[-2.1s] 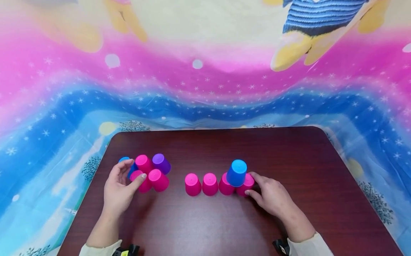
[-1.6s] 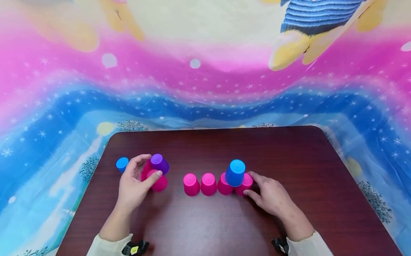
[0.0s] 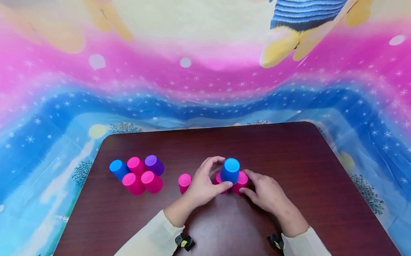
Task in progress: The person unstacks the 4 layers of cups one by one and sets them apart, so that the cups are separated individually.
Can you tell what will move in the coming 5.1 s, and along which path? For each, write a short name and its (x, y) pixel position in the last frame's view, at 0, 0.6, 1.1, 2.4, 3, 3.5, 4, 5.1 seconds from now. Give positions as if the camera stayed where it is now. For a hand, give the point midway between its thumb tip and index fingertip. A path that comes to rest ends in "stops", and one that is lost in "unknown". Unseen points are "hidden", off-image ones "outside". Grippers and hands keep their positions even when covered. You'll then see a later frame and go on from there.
blue plastic cup: (230, 171) (230, 171) (219, 165) (179, 165) (163, 167) (143, 167) (125, 168) (103, 178)
left hand: (230, 172) (233, 171) (220, 166) (178, 165) (162, 167) (141, 167) (123, 168) (102, 178)

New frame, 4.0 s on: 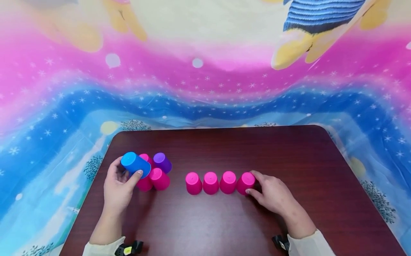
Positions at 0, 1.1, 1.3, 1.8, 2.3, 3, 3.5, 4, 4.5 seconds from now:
blue plastic cup: (136, 164) (114, 173) (117, 176) (121, 179) (124, 180) stops
left hand: (133, 165) (113, 173) (114, 175) (119, 179) (122, 181) (123, 182) (119, 178) (131, 172) (172, 174)

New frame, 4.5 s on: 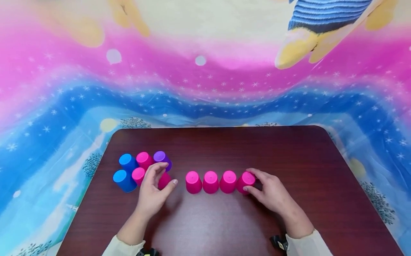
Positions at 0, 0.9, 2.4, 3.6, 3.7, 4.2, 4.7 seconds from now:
pink plastic cup: (193, 182) (193, 181) (175, 189) (158, 195) (158, 195) (158, 196) (159, 198)
left hand: (173, 173) (197, 179) (178, 188) (161, 191) (160, 191) (159, 189) (158, 181)

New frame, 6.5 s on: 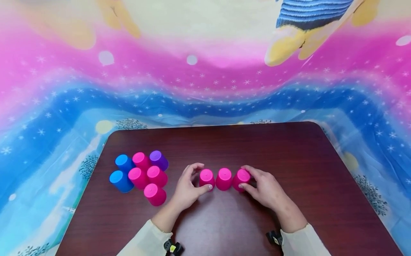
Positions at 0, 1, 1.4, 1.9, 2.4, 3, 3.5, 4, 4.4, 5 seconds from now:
pink plastic cup: (207, 179) (205, 178) (197, 176) (182, 173) (161, 174) (140, 182) (127, 184) (128, 192) (132, 194) (132, 196)
left hand: (210, 177) (208, 174) (201, 172) (183, 167) (162, 167) (140, 173) (128, 176) (130, 183) (134, 186) (135, 188)

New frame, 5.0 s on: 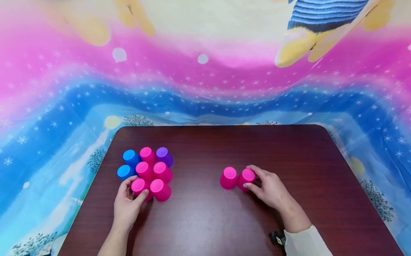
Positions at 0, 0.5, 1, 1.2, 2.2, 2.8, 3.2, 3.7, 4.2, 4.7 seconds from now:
pink plastic cup: (229, 178) (229, 178) (229, 178) (229, 178) (229, 178) (229, 178) (229, 177) (229, 177) (219, 174) (206, 172)
left hand: (142, 183) (142, 175) (156, 169) (166, 168) (214, 173) (229, 174) (233, 175) (233, 176) (222, 172) (209, 169)

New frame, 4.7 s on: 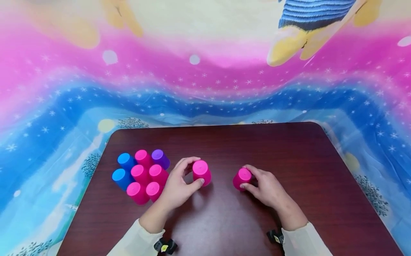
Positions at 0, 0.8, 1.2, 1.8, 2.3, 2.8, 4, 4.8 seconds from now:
pink plastic cup: (202, 173) (174, 173) (159, 175) (140, 179) (124, 185) (109, 191) (118, 195) (119, 196)
left hand: (204, 171) (175, 171) (157, 172) (138, 174) (122, 180) (107, 186) (115, 191) (117, 193)

